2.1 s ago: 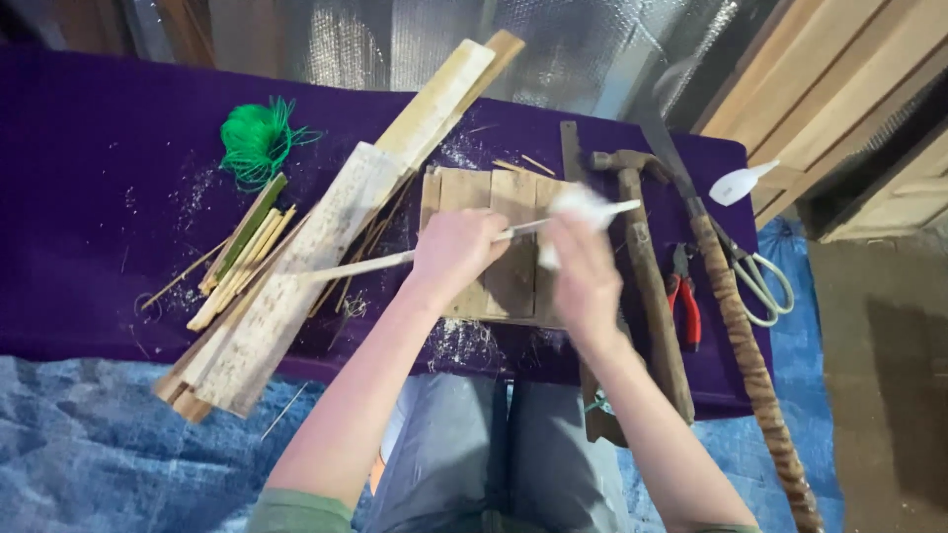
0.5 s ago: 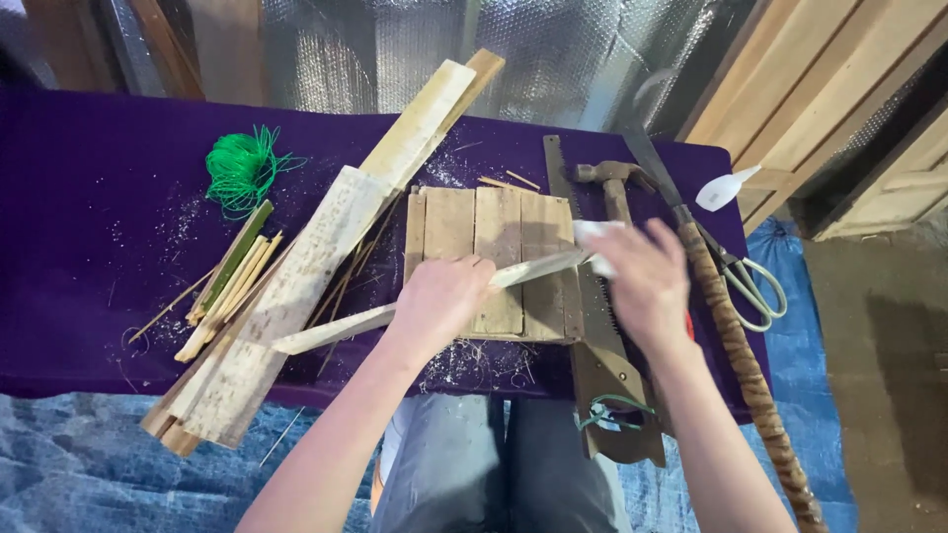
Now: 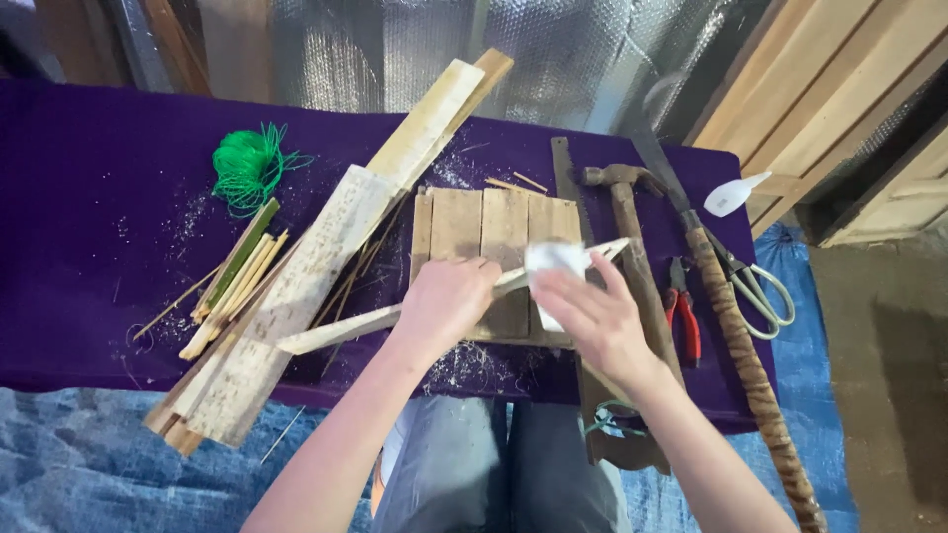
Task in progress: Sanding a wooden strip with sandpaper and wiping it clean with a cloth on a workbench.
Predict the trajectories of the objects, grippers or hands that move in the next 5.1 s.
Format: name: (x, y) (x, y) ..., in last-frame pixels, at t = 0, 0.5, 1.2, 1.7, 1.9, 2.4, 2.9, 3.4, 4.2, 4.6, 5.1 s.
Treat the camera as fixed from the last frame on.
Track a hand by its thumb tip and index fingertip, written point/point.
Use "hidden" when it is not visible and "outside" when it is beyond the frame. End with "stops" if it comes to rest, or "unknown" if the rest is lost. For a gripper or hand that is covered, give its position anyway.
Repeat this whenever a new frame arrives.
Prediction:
brown sandpaper with white backing: (557, 283) (575, 262) (524, 305) (556, 275) (626, 238) (630, 264) (620, 274) (623, 261) (585, 259) (514, 275) (541, 261)
left hand: (485, 291)/(484, 293) (496, 296)/(486, 299) (494, 291)/(485, 293) (483, 300)/(484, 297) (491, 293)/(485, 292) (492, 293)/(483, 290) (488, 292)/(483, 289) (486, 294)/(484, 288) (451, 313)/(434, 303) (421, 325)/(398, 320) (418, 321)/(399, 315)
right hand: (562, 303)/(532, 294) (572, 276)/(551, 266) (527, 323)/(503, 312) (579, 282)/(564, 268) (637, 256)/(633, 234) (642, 255)/(637, 246) (627, 269)/(628, 250) (630, 255)/(628, 242) (570, 278)/(561, 248) (486, 301)/(471, 275) (541, 276)/(525, 251)

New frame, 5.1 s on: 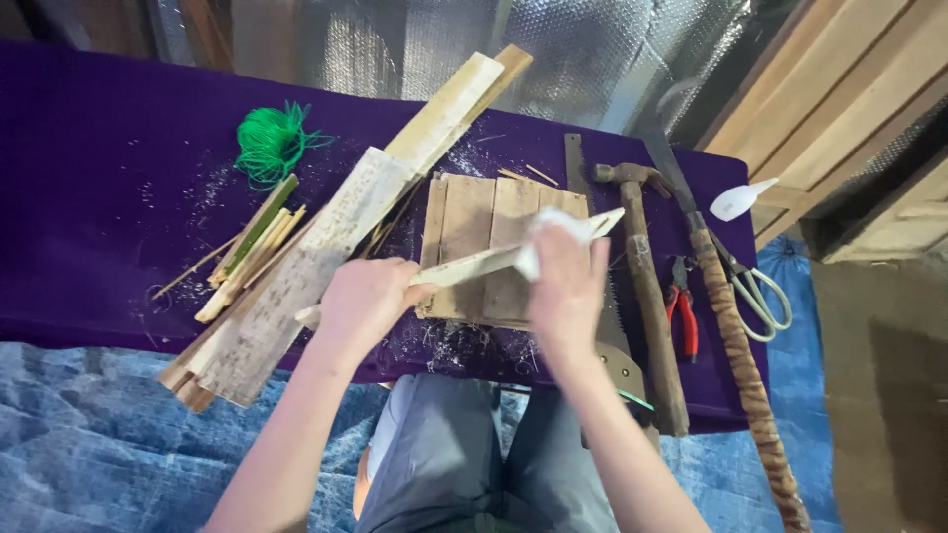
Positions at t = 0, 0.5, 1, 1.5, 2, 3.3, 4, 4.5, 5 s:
brown sandpaper with white backing: (551, 246) (498, 264) (554, 228) (496, 274) (561, 229) (471, 278) (565, 217) (526, 243) (508, 261)
left hand: (429, 297)/(410, 291) (428, 295)/(414, 289) (434, 296)/(415, 285) (425, 288)/(418, 286) (435, 291)/(418, 280) (438, 296)/(419, 278) (455, 332)/(442, 268) stops
right hand: (550, 261)/(536, 235) (499, 284)/(466, 259) (569, 242)/(561, 212) (500, 293)/(469, 267) (571, 266)/(551, 224) (491, 303)/(467, 271) (545, 264)/(526, 245) (519, 262)/(501, 244) (503, 276)/(475, 258)

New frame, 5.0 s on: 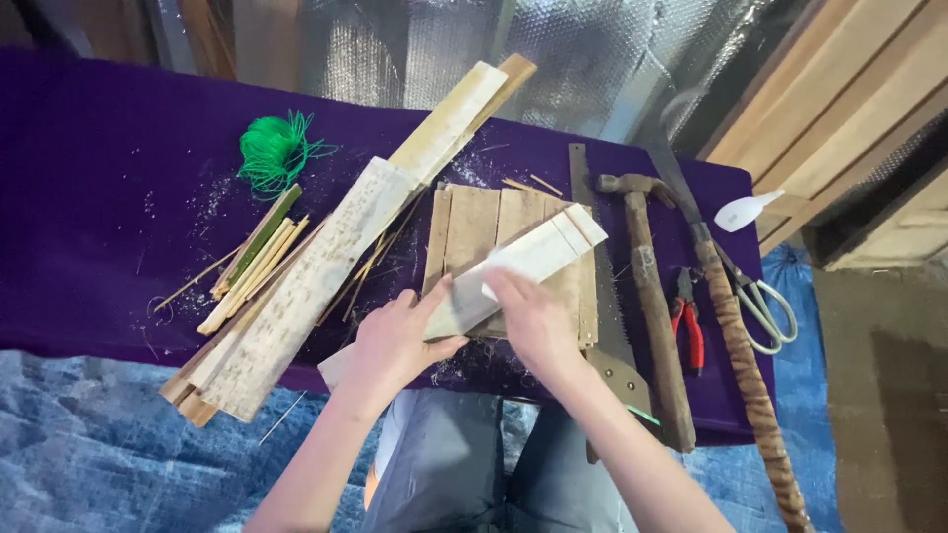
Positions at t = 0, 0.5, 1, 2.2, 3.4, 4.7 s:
brown sandpaper with white backing: (512, 275) (506, 284) (547, 238) (551, 231) (533, 258) (551, 233)
left hand: (460, 347)/(448, 280) (460, 345)/(449, 283) (461, 347)/(447, 282) (460, 346)/(445, 283) (461, 346)/(449, 280) (443, 382)/(414, 313)
right hand: (508, 291)/(480, 272) (502, 303)/(479, 289) (548, 258)/(529, 230) (555, 258)/(529, 232) (534, 277)/(518, 258) (561, 267)/(538, 241)

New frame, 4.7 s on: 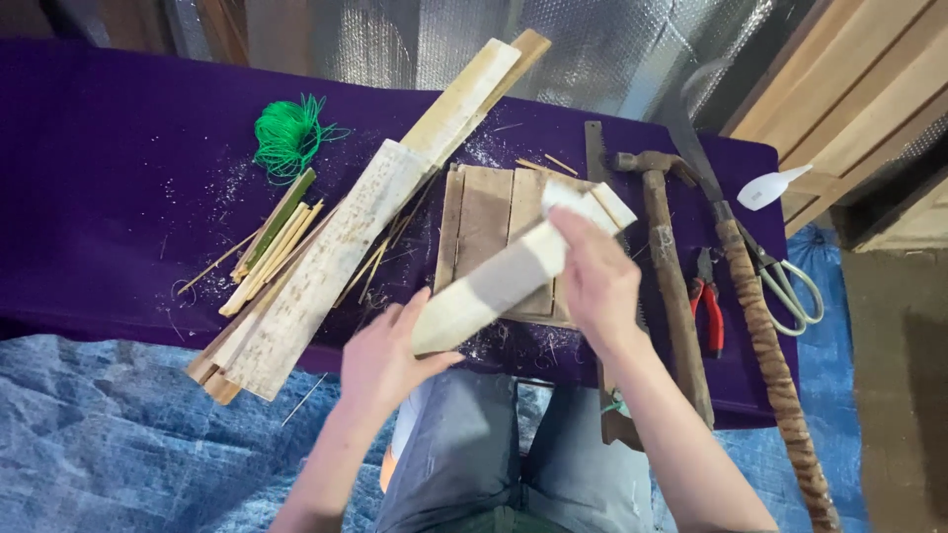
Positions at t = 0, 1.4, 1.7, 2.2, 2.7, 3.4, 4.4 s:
pale notched wooden strip: (496, 283) (503, 262) stops
brown sandpaper with white backing: (566, 212) (532, 263) (532, 257) (497, 291) (542, 236) (500, 278) (568, 221)
left hand: (458, 363)/(429, 294) (427, 320)/(416, 313) stops
right hand: (576, 246)/(552, 220) (551, 281)/(508, 252) (547, 265)/(515, 246) (515, 302)/(478, 288) (564, 241)/(538, 217) (515, 296)/(473, 282) (589, 243)/(561, 229)

